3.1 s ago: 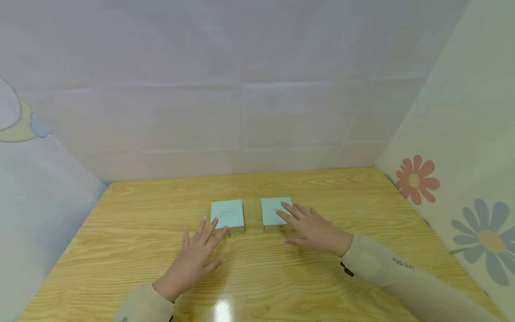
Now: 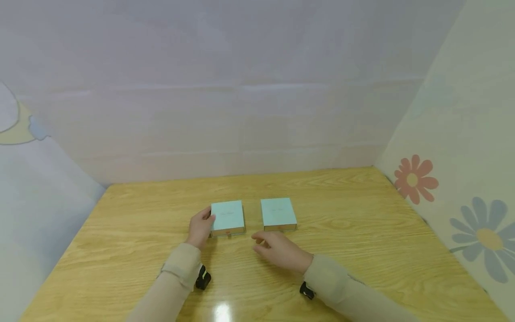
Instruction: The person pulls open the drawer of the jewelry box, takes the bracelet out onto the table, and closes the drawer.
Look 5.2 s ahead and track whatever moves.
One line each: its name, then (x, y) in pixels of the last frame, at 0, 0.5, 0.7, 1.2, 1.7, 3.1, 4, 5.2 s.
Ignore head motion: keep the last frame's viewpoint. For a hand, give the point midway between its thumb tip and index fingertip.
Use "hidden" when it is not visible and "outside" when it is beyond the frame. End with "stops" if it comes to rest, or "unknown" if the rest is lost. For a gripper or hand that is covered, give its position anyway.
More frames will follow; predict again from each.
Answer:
right hand: (256, 244) (247, 241) (243, 243) (235, 244) (229, 239) (230, 243) (230, 247) (231, 251)

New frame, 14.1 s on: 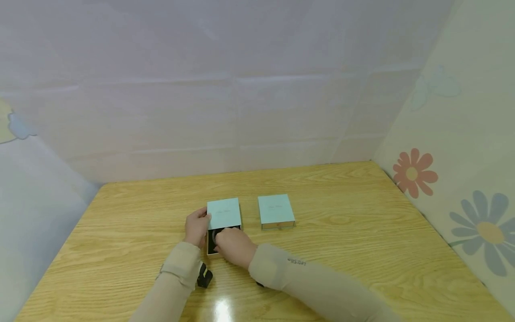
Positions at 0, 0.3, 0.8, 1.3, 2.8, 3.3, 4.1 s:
right hand: (223, 253) (222, 252) (224, 251) (224, 251) (229, 250) (228, 239) (236, 230)

